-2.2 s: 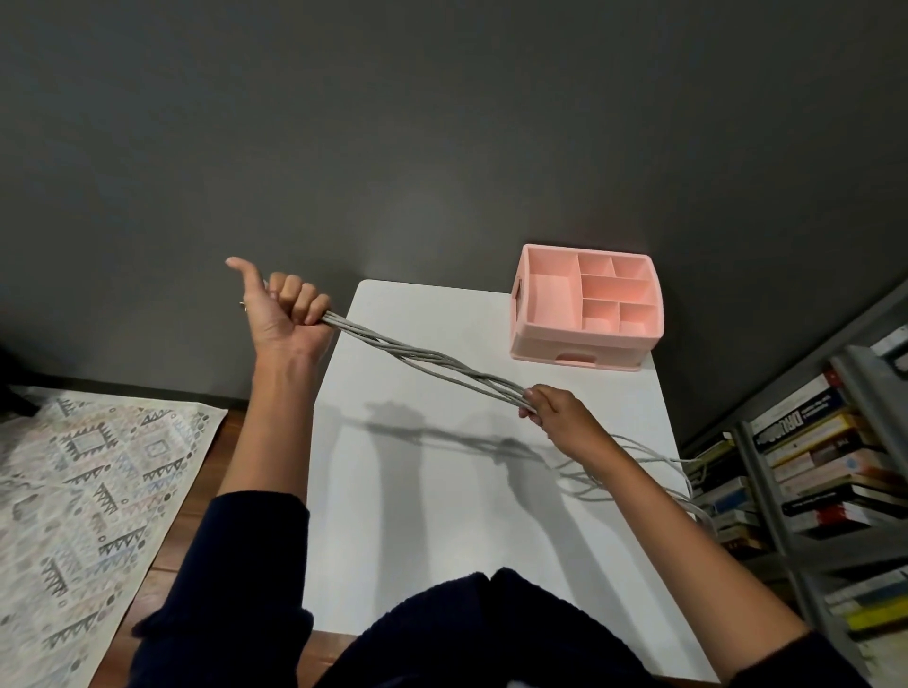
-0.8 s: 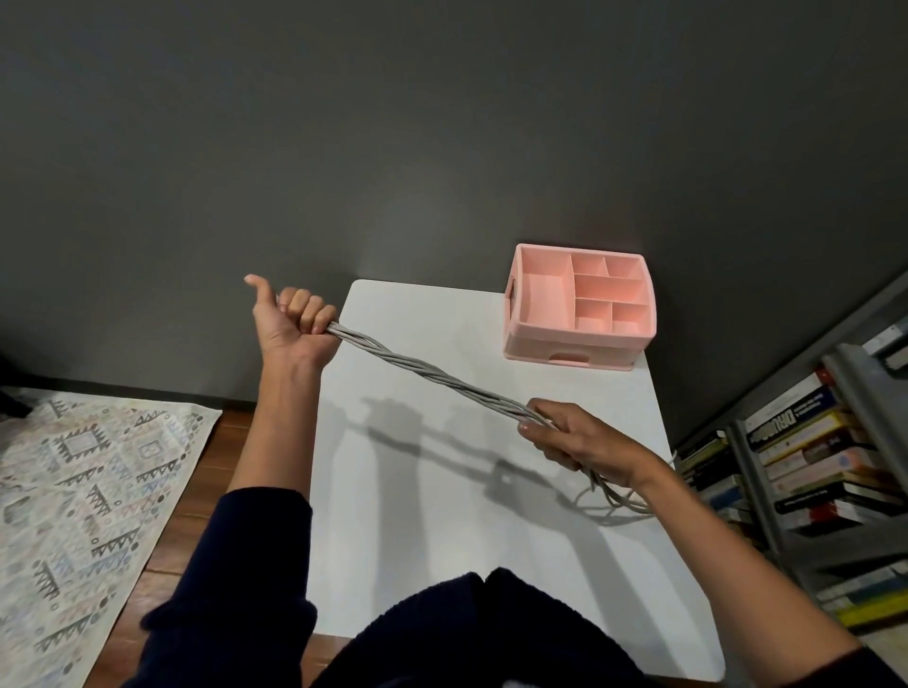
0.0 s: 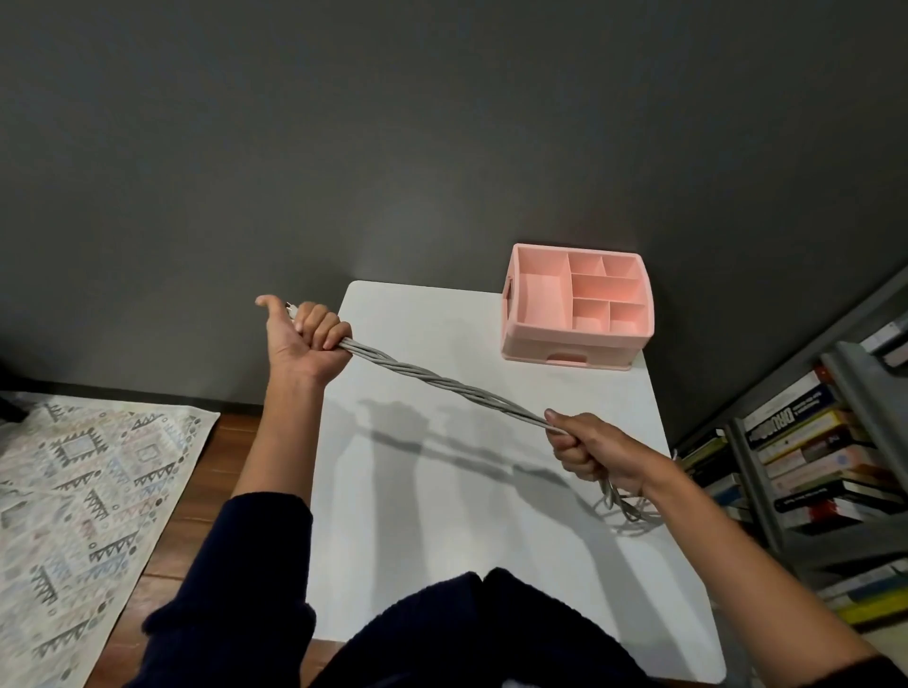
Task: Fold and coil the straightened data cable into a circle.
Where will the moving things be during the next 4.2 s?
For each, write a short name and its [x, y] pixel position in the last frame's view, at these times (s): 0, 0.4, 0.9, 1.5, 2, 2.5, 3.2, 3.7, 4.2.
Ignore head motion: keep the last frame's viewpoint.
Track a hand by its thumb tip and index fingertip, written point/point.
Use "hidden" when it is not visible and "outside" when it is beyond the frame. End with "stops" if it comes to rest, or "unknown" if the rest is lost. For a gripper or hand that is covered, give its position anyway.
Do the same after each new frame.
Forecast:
gray data cable bundle: [511, 409] [526, 402] [534, 407] [583, 366] [585, 366] [593, 390] [602, 375] [615, 386] [608, 380]
left hand: [266, 285]/[298, 332] [276, 297]/[304, 341] [292, 279]/[316, 341] [411, 351]/[393, 405] [406, 350]/[425, 414] [422, 420]/[454, 408] [462, 380]/[483, 414] [476, 444]/[476, 465] [445, 426]/[455, 441]
right hand: [540, 409]/[577, 435] [567, 406]/[573, 414] [574, 399]/[609, 429] [644, 348]/[660, 382] [645, 359]/[650, 394] [650, 375]/[643, 397] [660, 366]/[651, 390] stops

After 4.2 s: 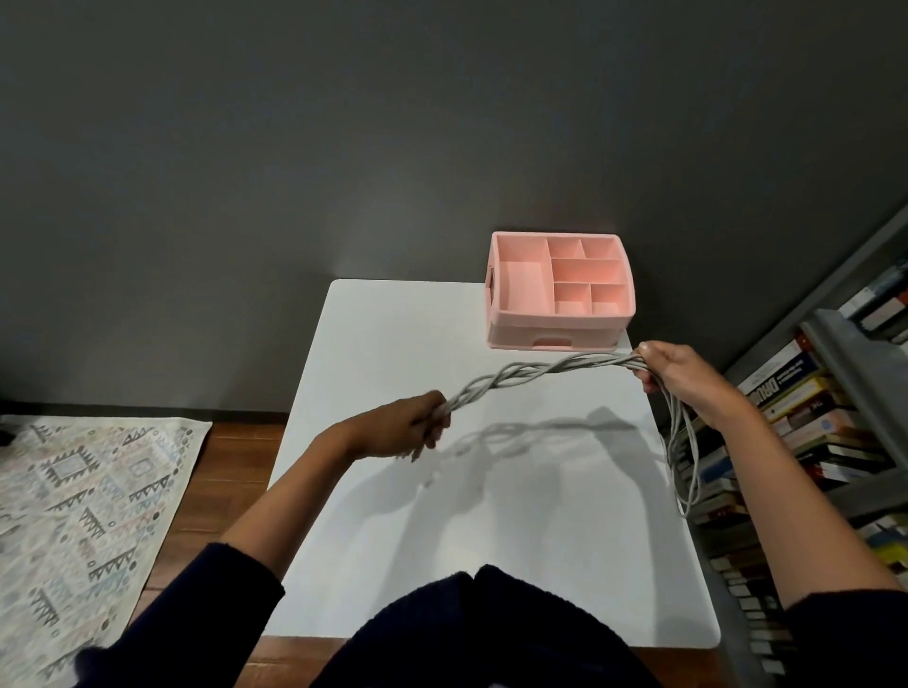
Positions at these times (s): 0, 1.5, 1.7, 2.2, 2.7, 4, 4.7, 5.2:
gray data cable bundle: [589, 360] [474, 375] [475, 382] [478, 386] [484, 380] [518, 372] [512, 390] [495, 388]
left hand: [431, 418]/[441, 431] [417, 344]/[394, 376] [415, 353]/[394, 377] [417, 372]/[415, 392] [383, 373]/[413, 381] [353, 335]/[371, 341] [362, 345]/[375, 351] [363, 344]/[371, 354]
right hand: [640, 345]/[628, 368] [495, 373]/[500, 383] [488, 371]/[510, 405] [496, 379]/[493, 385] [496, 365]/[517, 400] [558, 373]/[554, 400] [555, 383]/[538, 390] [534, 405]/[511, 372]

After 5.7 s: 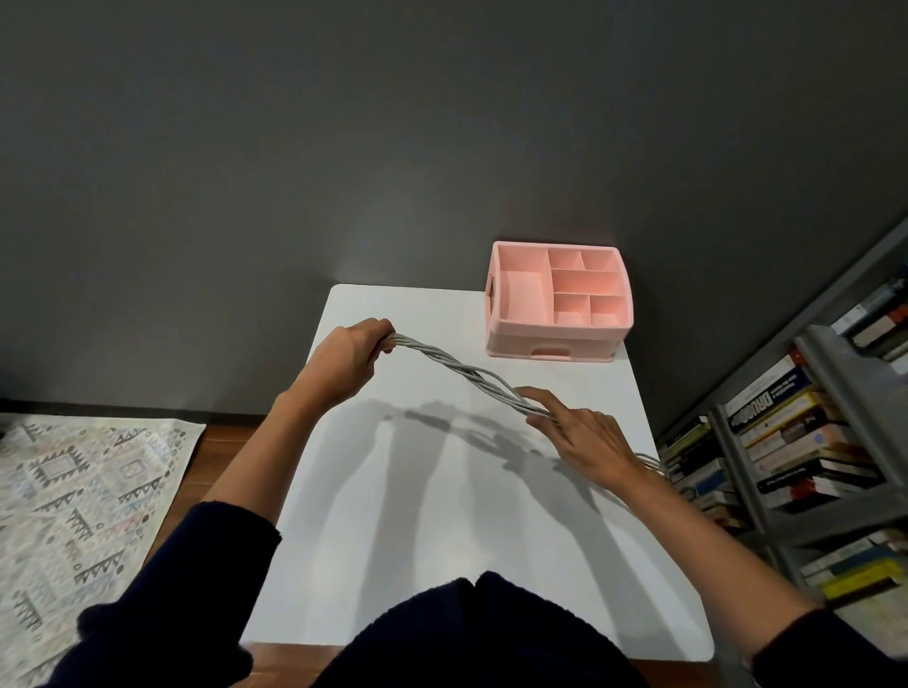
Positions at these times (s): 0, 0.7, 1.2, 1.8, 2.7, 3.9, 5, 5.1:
gray data cable bundle: [505, 396] [494, 377] [499, 384] [517, 376] [521, 369] [520, 380] [516, 394] [515, 394]
left hand: [374, 340]/[384, 349] [381, 341]/[390, 352] [371, 336]/[394, 344] [333, 308]/[348, 315] [323, 323]/[335, 331] [322, 326]/[332, 331] [316, 326]/[321, 334] [311, 326]/[315, 333]
right hand: [529, 416]/[518, 391] [540, 402]/[513, 370] [517, 391]/[543, 415] [565, 399]/[570, 394] [586, 382]/[584, 396] [587, 405]/[609, 414] [595, 420]/[601, 420] [590, 414]/[596, 418]

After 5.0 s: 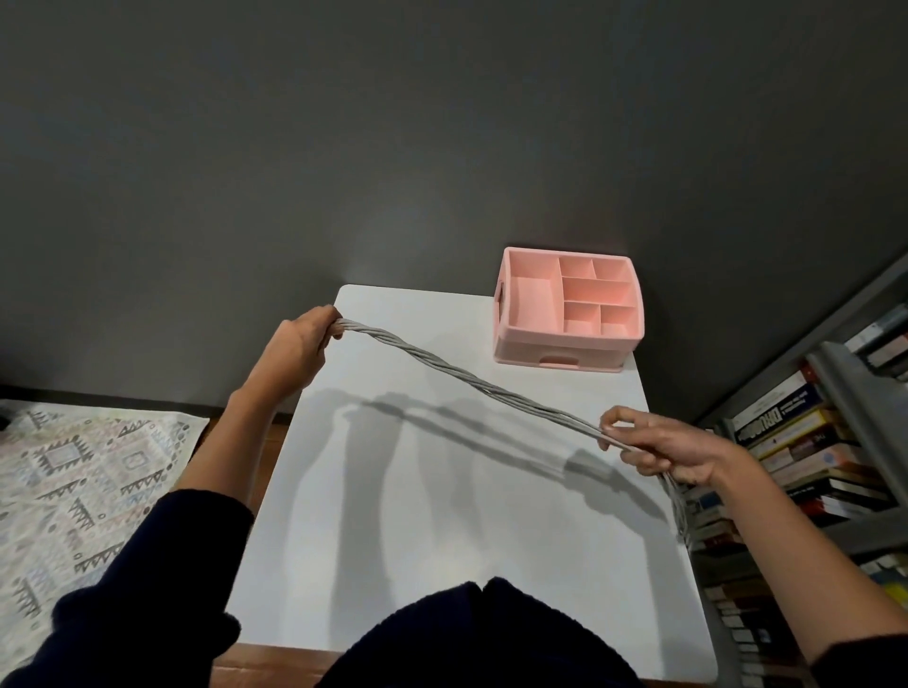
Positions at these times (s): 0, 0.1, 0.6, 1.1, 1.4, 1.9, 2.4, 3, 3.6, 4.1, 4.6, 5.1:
gray data cable bundle: [525, 404] [523, 404] [517, 395] [503, 392] [519, 379] [504, 433] [510, 419] [505, 417] [501, 410] [497, 429] [499, 437] [523, 437]
left hand: [325, 328]/[330, 336] [320, 328]/[324, 335] [314, 336]/[312, 347] [379, 356]/[398, 350] [485, 406]/[490, 399] [490, 390]/[484, 410] [481, 383]/[473, 403] [492, 377]/[466, 399] [487, 364]/[465, 387] [485, 385]/[477, 404] [494, 392]/[488, 406] [518, 385]/[491, 415]
right hand: [604, 433]/[610, 434] [599, 427]/[605, 431] [596, 418]/[593, 425] [567, 445]/[557, 444] [507, 431]/[507, 435] [517, 408]/[531, 383] [560, 397]/[541, 399] [554, 398]/[537, 400] [555, 406]/[546, 389] [526, 415]/[530, 378] [515, 414]/[520, 412] [539, 398]/[558, 412]

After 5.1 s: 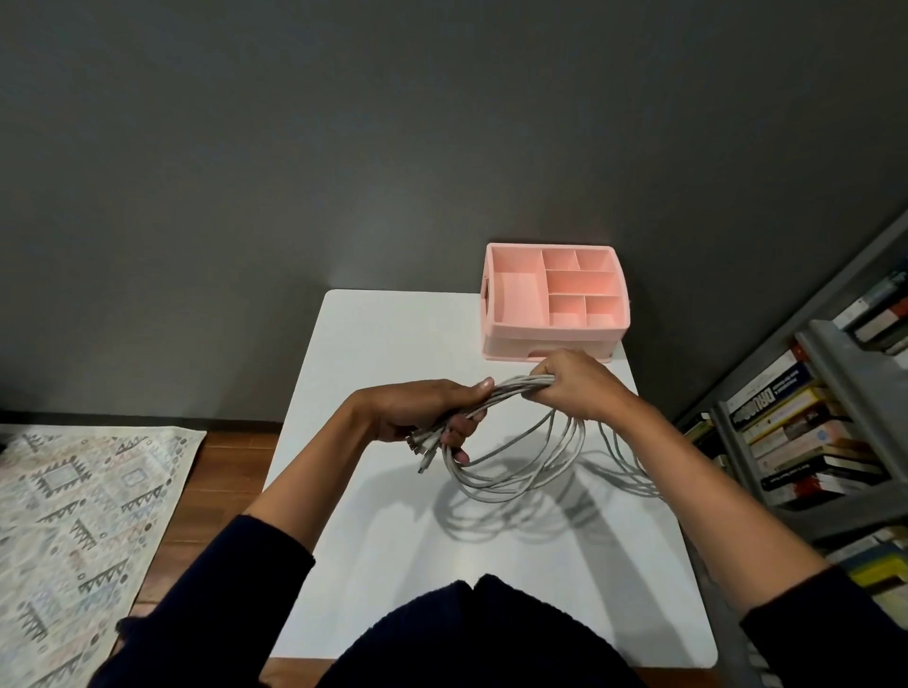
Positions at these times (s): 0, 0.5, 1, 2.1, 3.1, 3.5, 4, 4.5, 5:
gray data cable bundle: [508, 434] [488, 422] [468, 422] [447, 402] [459, 401] [450, 399] [463, 400] [446, 385] [443, 362]
left hand: [499, 382]/[473, 414] [489, 370]/[462, 393] [463, 370]/[432, 390] [450, 339]/[418, 368] [467, 346]/[435, 380] [467, 356]/[428, 384] [471, 362]/[450, 381] [438, 329]/[412, 358] [419, 306]/[397, 337]
right hand: [524, 394]/[543, 407] [526, 381]/[531, 393] [520, 382]/[522, 360] [496, 375]/[496, 351] [510, 366]/[519, 369] [519, 357]/[536, 382] [522, 350]/[547, 370] [545, 343]/[540, 358] [540, 369]/[531, 374]

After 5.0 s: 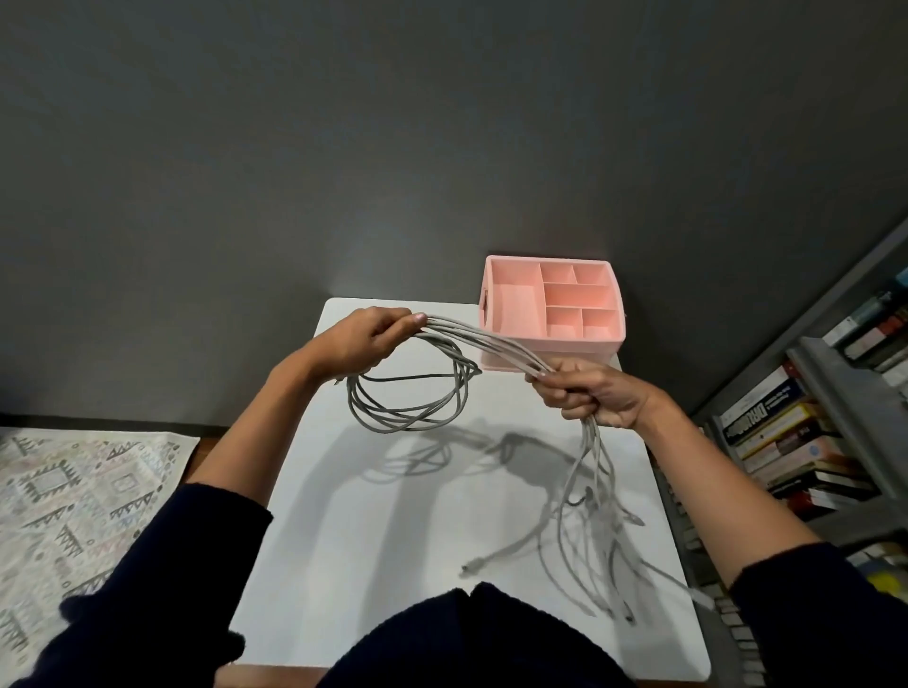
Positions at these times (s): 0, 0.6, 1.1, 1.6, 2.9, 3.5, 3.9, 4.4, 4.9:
gray data cable bundle: [443, 369] [437, 369] [427, 371] [451, 391] [472, 385] stops
left hand: [420, 314]/[399, 344] [414, 318]/[393, 348] [404, 320]/[379, 349] [451, 329]/[420, 359] [441, 306]/[427, 336] [450, 307]/[436, 336] [436, 292]/[422, 323] [438, 309]/[423, 339] [440, 307]/[424, 337]
right hand: [538, 378]/[529, 382] [533, 363]/[571, 379] [540, 355]/[529, 381] [500, 347]/[501, 360] [492, 388]/[512, 404] [510, 345]/[521, 356] [527, 332]/[512, 381] [504, 340]/[500, 329] [502, 326]/[478, 364]

